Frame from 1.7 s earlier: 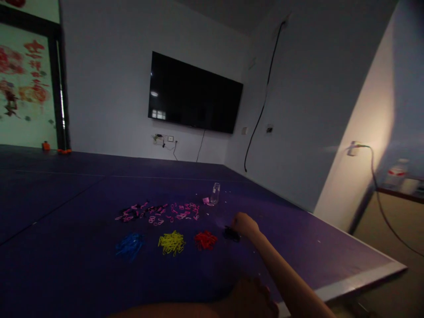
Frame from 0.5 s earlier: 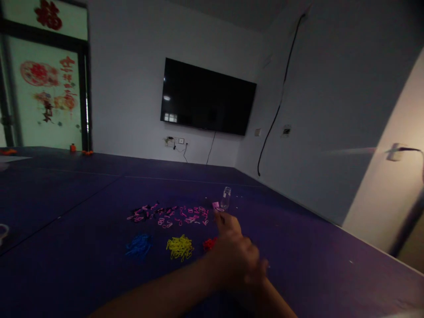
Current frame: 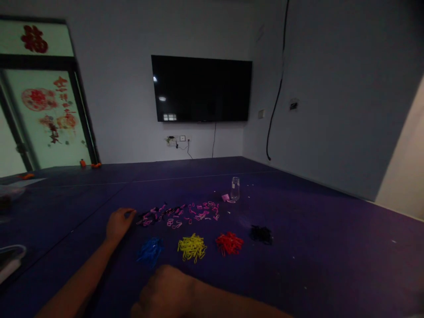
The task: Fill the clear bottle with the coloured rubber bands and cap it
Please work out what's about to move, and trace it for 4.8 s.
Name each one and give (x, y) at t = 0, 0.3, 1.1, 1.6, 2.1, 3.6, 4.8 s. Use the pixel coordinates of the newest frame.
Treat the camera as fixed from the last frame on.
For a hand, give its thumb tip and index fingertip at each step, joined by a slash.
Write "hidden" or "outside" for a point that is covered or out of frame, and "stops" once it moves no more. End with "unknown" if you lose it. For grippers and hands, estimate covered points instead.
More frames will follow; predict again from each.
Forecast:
small bunch of black rubber bands: hidden hidden (137, 217) (126, 211) (125, 215) hidden hidden
left hand: (135, 209)/(134, 211) (142, 214)/(146, 209) (138, 216)/(145, 212) (127, 215)/(129, 202) (125, 211)/(129, 206) (141, 213)/(142, 220) (134, 203)/(128, 212)
right hand: outside/(144, 314) outside outside outside outside outside outside/(150, 316)

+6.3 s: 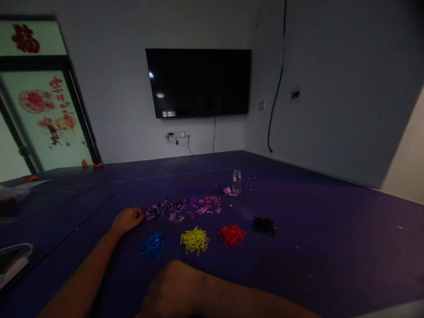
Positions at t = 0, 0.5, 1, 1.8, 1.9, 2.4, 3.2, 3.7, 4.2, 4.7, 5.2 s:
small bunch of black rubber bands: hidden hidden hidden hidden hidden hidden hidden hidden (134, 212) (141, 212) (142, 212)
left hand: (143, 216)/(141, 220) (144, 210)/(145, 212) (146, 215)/(145, 220) (146, 216)/(140, 220) (146, 216)/(140, 220) (143, 210)/(135, 215) (151, 222)/(148, 221) (150, 215)/(145, 218) (140, 206)/(138, 204) (151, 212)/(152, 211) (148, 212)/(149, 214)
right hand: outside/(153, 308) outside/(153, 309) outside/(153, 308) outside/(152, 310) outside/(152, 310) outside/(152, 309) outside/(154, 308) outside/(151, 310) outside/(147, 316) outside/(149, 312) outside/(151, 311)

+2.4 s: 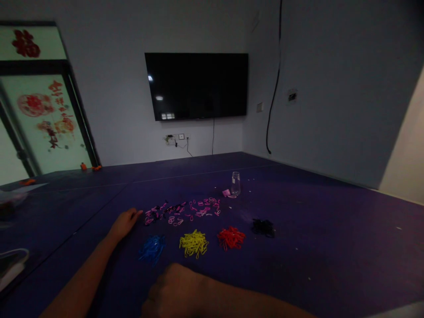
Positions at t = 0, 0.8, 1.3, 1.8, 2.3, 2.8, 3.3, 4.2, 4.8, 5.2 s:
small bunch of black rubber bands: hidden hidden hidden (132, 215) (140, 215) (141, 215) (144, 215) (139, 217) (145, 218) (146, 217)
left hand: (142, 213)/(134, 218) (150, 225)/(147, 225) (149, 218)/(144, 221) (139, 208)/(137, 207) (150, 215)/(151, 214) (147, 215)/(148, 217) (151, 212)/(151, 216) (147, 217)/(145, 220) (156, 218)/(155, 217) (156, 217)/(155, 220)
right hand: outside/(151, 315) outside/(153, 313) outside/(150, 316) outside outside/(148, 317) outside/(149, 317) outside outside outside outside

